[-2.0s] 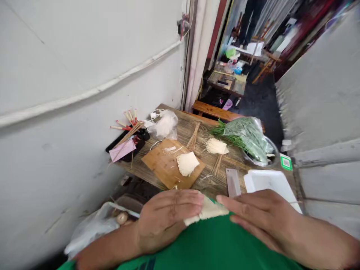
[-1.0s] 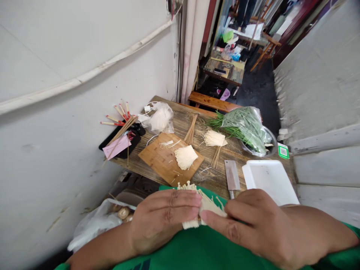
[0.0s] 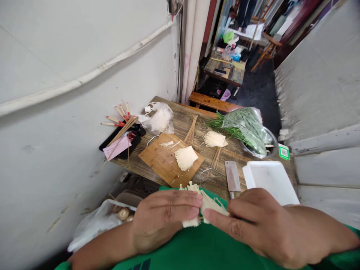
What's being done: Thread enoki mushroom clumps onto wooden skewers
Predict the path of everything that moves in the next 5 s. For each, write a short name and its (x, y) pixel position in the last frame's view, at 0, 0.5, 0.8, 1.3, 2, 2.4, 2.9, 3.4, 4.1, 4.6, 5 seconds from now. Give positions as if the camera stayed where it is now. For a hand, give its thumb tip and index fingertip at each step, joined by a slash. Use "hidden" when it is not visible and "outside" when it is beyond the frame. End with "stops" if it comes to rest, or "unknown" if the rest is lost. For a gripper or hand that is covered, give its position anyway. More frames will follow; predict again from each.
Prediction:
enoki mushroom clump: (201, 205) (201, 205) (201, 206) (204, 208) (202, 207) (205, 206) (206, 203) (201, 193) (200, 192) (185, 168) (196, 189)
wooden skewer: hidden hidden hidden hidden (245, 206) (246, 204) (243, 200) hidden hidden (208, 170) (214, 191)
left hand: (194, 227)/(211, 215) (196, 228)/(211, 217) (196, 228)/(211, 217) (199, 229)/(218, 219) (202, 214)/(207, 207) (201, 210)/(207, 203) (206, 201)/(208, 199) (196, 184)/(203, 177) (202, 183)/(207, 182) (183, 161)/(187, 157) (199, 194)/(205, 185)

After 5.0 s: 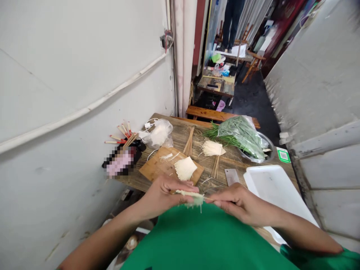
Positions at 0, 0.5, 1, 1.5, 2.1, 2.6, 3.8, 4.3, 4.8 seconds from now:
enoki mushroom clump: (191, 197) (193, 174) (197, 187) (198, 184) (199, 178) (199, 182) (189, 150) (190, 150) (196, 147)
wooden skewer: (209, 199) (214, 188) hidden hidden (215, 180) (217, 183) hidden hidden hidden
left hand: (194, 202)/(199, 193) (185, 188)/(186, 161) (197, 188)/(198, 189) (194, 183)/(197, 178) (185, 173)/(190, 172) (191, 178)/(195, 177) (183, 146)/(186, 147) (185, 142)/(183, 143) unknown
right hand: (216, 205)/(206, 209) (217, 193)/(208, 196) (209, 192)/(210, 202) (211, 188)/(211, 197) (215, 183)/(216, 192) (214, 185)/(214, 194) (189, 162)/(186, 167) (180, 157)/(180, 161) (188, 160)/(188, 159)

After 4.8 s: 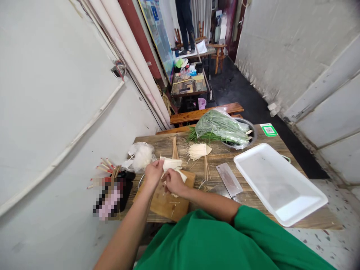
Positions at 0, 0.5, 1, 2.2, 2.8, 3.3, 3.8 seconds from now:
enoki mushroom clump: (171, 164) (165, 176) (160, 184) (154, 198) (163, 225) (163, 219) (162, 223)
right hand: (166, 179)/(165, 178) (178, 172)/(179, 178) (156, 177)/(156, 178) (155, 196)/(158, 197) (173, 256)/(166, 243) (171, 254)/(161, 234) (169, 258)/(161, 238)

